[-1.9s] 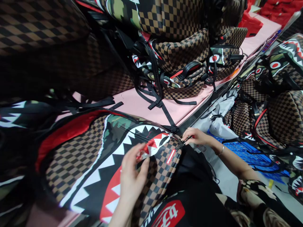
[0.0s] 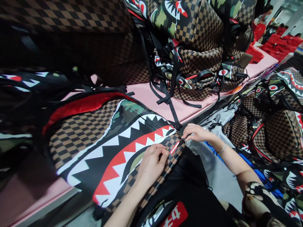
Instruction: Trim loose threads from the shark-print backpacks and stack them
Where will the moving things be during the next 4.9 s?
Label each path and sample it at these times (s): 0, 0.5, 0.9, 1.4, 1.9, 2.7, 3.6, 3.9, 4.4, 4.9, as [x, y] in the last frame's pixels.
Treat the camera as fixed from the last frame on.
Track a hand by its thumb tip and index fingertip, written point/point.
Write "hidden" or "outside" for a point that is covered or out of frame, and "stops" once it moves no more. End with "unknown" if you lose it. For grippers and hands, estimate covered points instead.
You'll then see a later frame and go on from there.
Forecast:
shark-print checkered backpack: [114, 148] [111, 149] [109, 150] [109, 152] [108, 151] [110, 152] [111, 151] stops
thread snips with red grip: [182, 142] [178, 147] [178, 147] [180, 149] [182, 168] [175, 166] [189, 143] [186, 138] [184, 135] [183, 135]
right hand: [184, 142]/[183, 140] [179, 147]/[179, 146] [180, 148]/[179, 146] [180, 152]/[179, 150] [185, 166]/[179, 174] [177, 169]/[176, 176] [190, 146]/[190, 144] [187, 140]/[187, 138] [185, 139]/[184, 137] [184, 140]/[183, 137]

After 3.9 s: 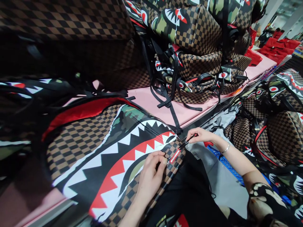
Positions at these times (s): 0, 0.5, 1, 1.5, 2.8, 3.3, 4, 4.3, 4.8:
shark-print checkered backpack: [111, 156] [111, 154] [112, 156] [111, 156] [128, 162] [128, 159] [134, 139] [129, 140] [124, 143]
thread snips with red grip: [187, 142] [185, 139] [184, 139] [184, 140] hidden hidden [143, 173] [150, 168] [131, 181]
right hand: [189, 144]/[188, 142] [186, 143]/[185, 141] [185, 144]/[184, 141] [184, 146]/[183, 142] [187, 142]/[180, 148] [171, 155]/[164, 156] [134, 178]/[135, 182] [146, 171]/[147, 172] [132, 190]/[132, 179]

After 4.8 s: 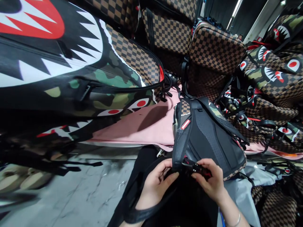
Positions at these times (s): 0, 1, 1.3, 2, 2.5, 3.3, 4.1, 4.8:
shark-print checkered backpack: [207, 139] [213, 142] [214, 142] [211, 142] [210, 142] [208, 142] [207, 141] [209, 143]
thread snips with red grip: [196, 168] [193, 168] [193, 167] [191, 148] [183, 142] [182, 157] [180, 158] [184, 162]
left hand: [178, 174]/[178, 167] [183, 177]/[182, 172] [184, 177]/[182, 173] [177, 173]/[177, 162] [178, 166]/[171, 158] [170, 163]/[172, 158] [174, 165]/[174, 161] [173, 166]/[173, 162]
right hand: [195, 176]/[198, 167] [192, 174]/[194, 167] [192, 174]/[194, 167] [188, 151]/[187, 154] [178, 147]/[181, 145] [189, 158]/[185, 156] [186, 161]/[182, 158] [180, 167]/[181, 161]

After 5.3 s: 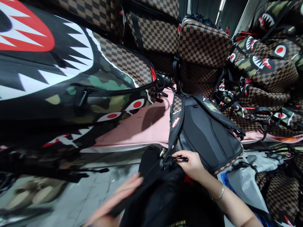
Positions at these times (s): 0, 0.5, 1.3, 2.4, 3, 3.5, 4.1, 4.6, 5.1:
shark-print checkered backpack: [205, 134] [205, 135] [204, 134] [205, 134] [206, 134] [206, 134] [205, 134] [205, 137] [196, 142]
thread snips with red grip: [181, 159] [186, 166] [180, 171] [178, 172] [188, 161] [186, 170] [190, 170] [202, 150] [184, 132]
right hand: [177, 161]/[172, 158] [177, 168]/[174, 169] [181, 175]/[180, 169] [182, 175]/[181, 172] [182, 166]/[184, 160] [188, 172]/[185, 170] [192, 171]/[190, 169] [200, 151]/[198, 148] [187, 132]/[184, 130]

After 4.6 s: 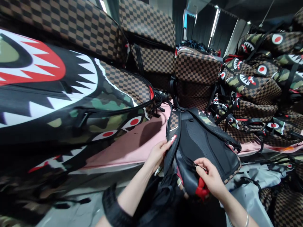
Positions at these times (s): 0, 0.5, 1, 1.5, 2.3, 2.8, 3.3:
shark-print checkered backpack: [201, 151] [192, 157] [182, 157] [179, 154] [180, 155] [183, 155] [187, 158]
thread snips with red grip: [199, 166] [180, 147] [162, 143] [157, 145] [152, 153] [165, 154] [171, 147]
left hand: [174, 143]/[175, 143] [165, 168]/[163, 156] [152, 168]/[155, 154] [150, 167]/[154, 155] [153, 166]/[156, 154] [151, 161]/[148, 157] [135, 165]/[140, 167]
right hand: [196, 167]/[194, 164] [183, 147]/[180, 146] [162, 145]/[161, 143] [158, 146]/[158, 145] [153, 154]/[154, 153] [169, 155]/[167, 153] [172, 149]/[173, 149]

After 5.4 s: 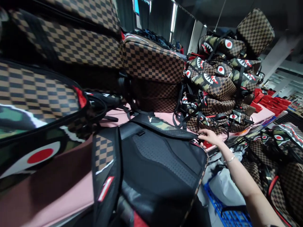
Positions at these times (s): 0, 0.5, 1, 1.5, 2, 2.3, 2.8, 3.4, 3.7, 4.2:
shark-print checkered backpack: [154, 170] [154, 172] [129, 196] [128, 196] [123, 198] [125, 198] [125, 199] [125, 197] stops
thread snips with red grip: [199, 134] [204, 148] [173, 201] [170, 211] [169, 195] [166, 201] [163, 199] [166, 199] [169, 197] [170, 194]
right hand: [198, 138]/[198, 134] [198, 158]/[198, 150] outside/[160, 209] outside/[160, 218] [174, 195]/[173, 192] [171, 200]/[173, 200] [168, 199]/[172, 196] [168, 202]/[172, 194] [170, 201]/[174, 194] [170, 194]/[173, 192]

